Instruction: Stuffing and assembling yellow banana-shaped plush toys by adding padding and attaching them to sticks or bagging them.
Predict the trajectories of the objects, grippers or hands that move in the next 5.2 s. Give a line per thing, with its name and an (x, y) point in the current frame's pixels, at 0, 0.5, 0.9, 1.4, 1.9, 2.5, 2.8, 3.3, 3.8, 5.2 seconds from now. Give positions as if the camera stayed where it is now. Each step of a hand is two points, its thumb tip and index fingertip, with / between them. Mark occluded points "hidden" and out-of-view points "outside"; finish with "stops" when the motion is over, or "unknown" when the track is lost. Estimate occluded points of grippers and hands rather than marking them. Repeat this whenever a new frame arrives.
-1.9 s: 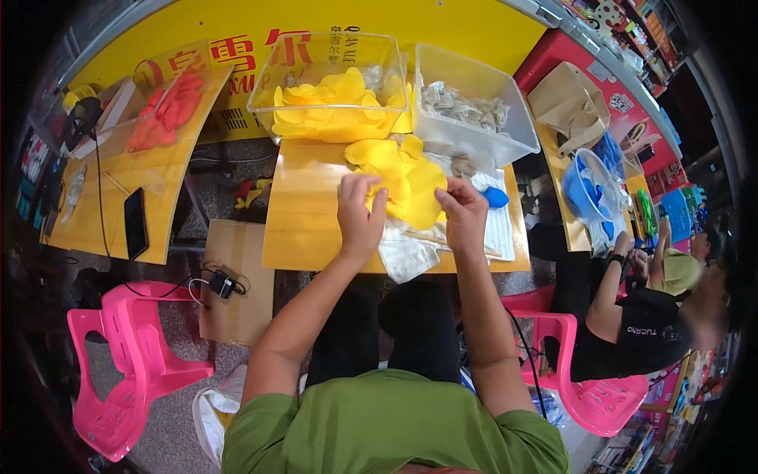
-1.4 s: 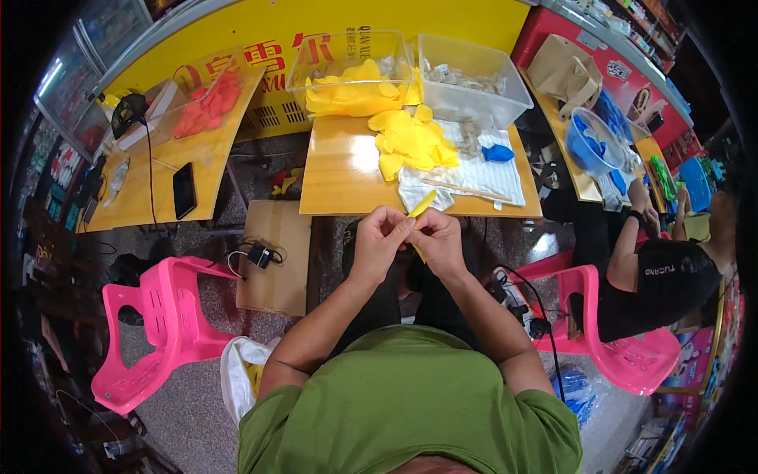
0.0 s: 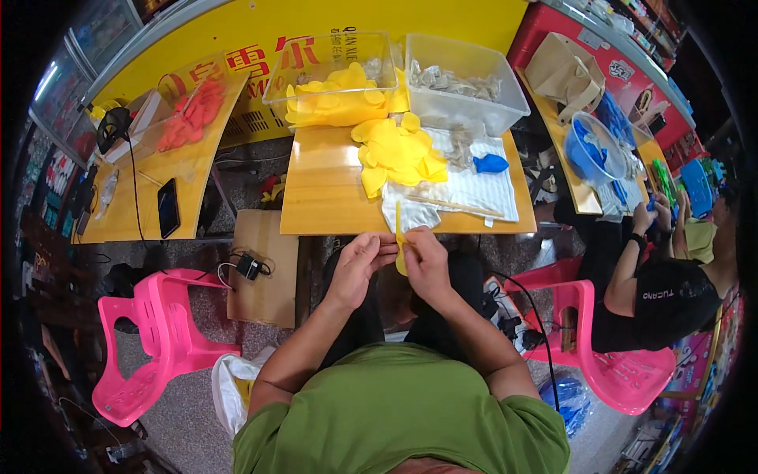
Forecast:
yellow fabric plush shell: (400, 241) (411, 127) (403, 93) (399, 104) stops
yellow fabric plush shell: hidden hidden (395, 149) (393, 148) (404, 140) (385, 239) (400, 238) (396, 261) (388, 263) (379, 258)
left hand: (374, 237)/(392, 236) (365, 258)/(362, 256) (372, 267)/(369, 264) (372, 263)/(369, 260) (376, 264)/(373, 263) (382, 229)/(389, 223) (374, 244)/(369, 245) (391, 268)/(383, 270) (379, 263)/(386, 245) (383, 263)/(378, 256)
right hand: (402, 249)/(405, 239) (417, 133)/(416, 123) (400, 111)/(402, 96) (399, 139)/(406, 136) (420, 142)/(421, 145) (417, 239)/(412, 236) (412, 248)/(414, 251) (401, 268)/(404, 266) (386, 292)/(392, 286) (387, 266)/(392, 261)

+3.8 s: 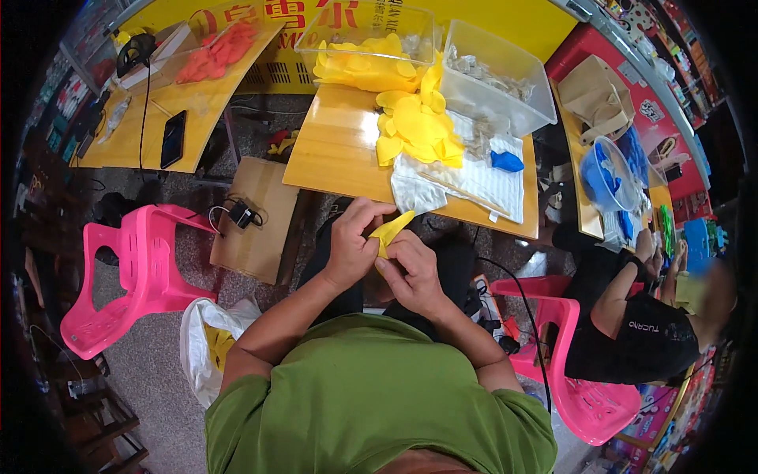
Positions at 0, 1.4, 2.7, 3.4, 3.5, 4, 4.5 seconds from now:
left hand: (379, 229)/(390, 213) (382, 232)/(378, 224) (372, 233)/(383, 236) (379, 235)/(390, 232) (388, 243)/(392, 236) (372, 254)/(376, 243) (391, 245)/(378, 220)
right hand: (380, 260)/(388, 255) (386, 236)/(392, 231) (391, 242)/(395, 245) (396, 247)/(400, 237) (396, 241)/(398, 236) (399, 241)/(403, 237) (404, 236)/(407, 233)

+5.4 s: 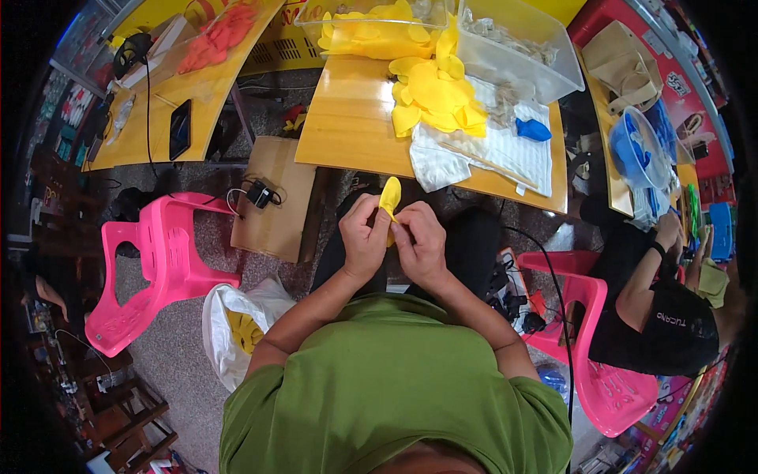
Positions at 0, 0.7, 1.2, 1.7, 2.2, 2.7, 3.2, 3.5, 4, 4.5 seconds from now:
yellow fabric plush shell: (388, 204) (403, 210) (405, 219) (406, 225) (401, 229) (397, 239) (395, 222) (391, 222) (397, 235) (384, 237)
left hand: (389, 208)/(388, 200) (406, 219)/(403, 216) (412, 230)/(408, 233) (399, 222)/(405, 228) (392, 229)/(399, 220) (392, 240)/(402, 233) (381, 219)/(374, 195) (391, 227)/(387, 196) (390, 237)/(390, 204) (379, 223)/(382, 214)
right hand: (397, 222)/(402, 218) (416, 209)/(420, 209) (412, 209)/(415, 208) (411, 214)/(414, 213) (408, 224)/(409, 216) (409, 227)/(418, 220) (412, 233)/(422, 223) (400, 232)/(408, 225) (400, 238)/(406, 236) (399, 224)/(404, 224)

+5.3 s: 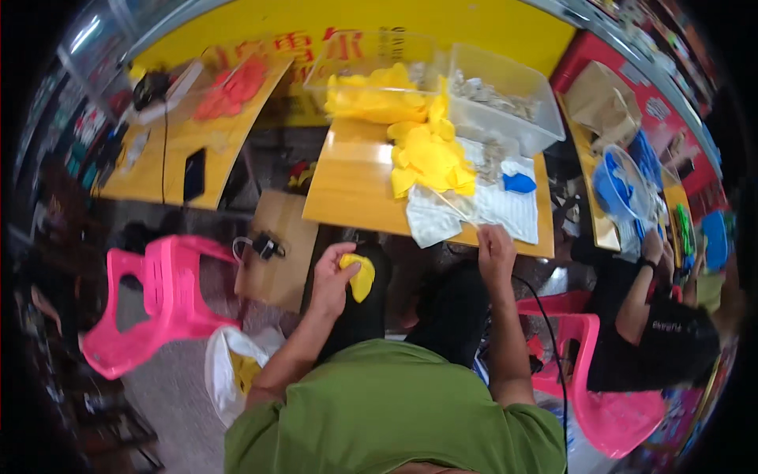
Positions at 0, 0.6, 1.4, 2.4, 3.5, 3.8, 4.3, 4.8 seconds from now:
wooden stick: (461, 214) (405, 274) (398, 283) (393, 292) (391, 290) (394, 295) (386, 303) (393, 298)
left hand: (359, 266)/(353, 248) (356, 255)/(343, 230) (375, 263)/(365, 238) (359, 259)/(365, 260) (360, 262)/(367, 261) (359, 265)/(374, 263) (355, 265)/(372, 261) (363, 261)/(377, 260)
right hand: (479, 234)/(482, 234) (431, 291)/(430, 286) (411, 296)/(407, 292) (404, 302)/(398, 300) (404, 305)/(400, 302) (401, 307)/(396, 308) (397, 311)/(390, 326) (401, 309)/(395, 317)

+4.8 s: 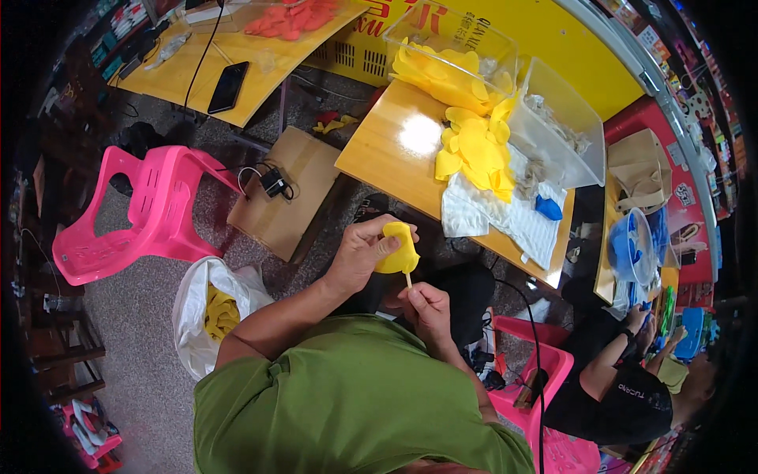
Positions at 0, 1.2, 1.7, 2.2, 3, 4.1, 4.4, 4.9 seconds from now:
yellow fabric plush shell: (398, 249) (404, 255) (420, 274) (415, 239) (404, 255) (400, 258) (397, 255) (403, 258)
wooden stick: (407, 277) (409, 280) (425, 282) (434, 270) (426, 277) (417, 284) (412, 283) (411, 284)
left hand: (400, 232)/(413, 235) (418, 247)/(414, 247) (421, 275)/(424, 269) (407, 246)/(406, 207) (411, 250)/(397, 249) (403, 247)/(401, 248) (399, 240)/(400, 241) (411, 249)/(403, 250)
right hand: (412, 291)/(402, 297) (411, 293)/(403, 295) (432, 289)/(432, 290) (440, 283)/(440, 283) (427, 286)/(425, 286) (417, 296)/(408, 304) (413, 297)/(403, 304) (410, 294)/(403, 295)

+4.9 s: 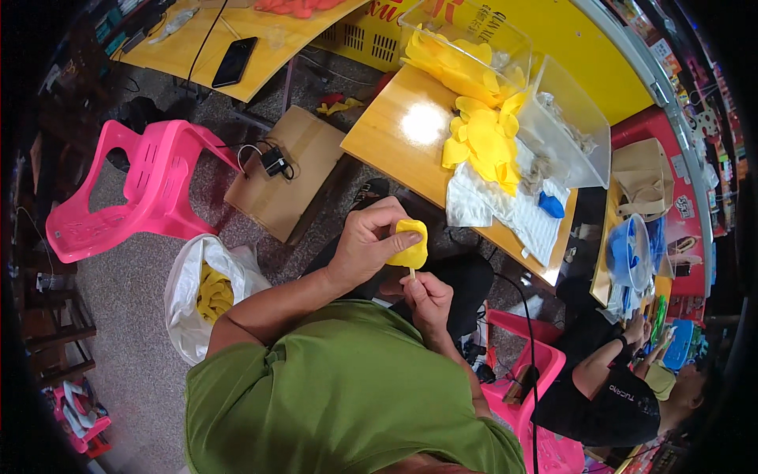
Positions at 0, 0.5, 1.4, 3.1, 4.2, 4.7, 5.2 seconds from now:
yellow fabric plush shell: (409, 244) (415, 251) (403, 246) (399, 246) (397, 249) (392, 246) (375, 209)
wooden stick: (412, 271) (418, 278) (423, 272) (406, 274) (409, 275) (408, 272) (411, 255)
left hand: (418, 236)/(409, 236) (425, 245)/(410, 245) (411, 235)/(404, 236) (414, 234)/(411, 236) (403, 232)/(411, 236) (404, 233)/(408, 237) (377, 194)/(387, 198)
right hand: (411, 281)/(403, 283) (417, 284)/(408, 284) (422, 283)/(414, 286) (407, 282)/(399, 286) (407, 283)/(400, 285) (410, 280)/(402, 284) (427, 278)/(426, 285)

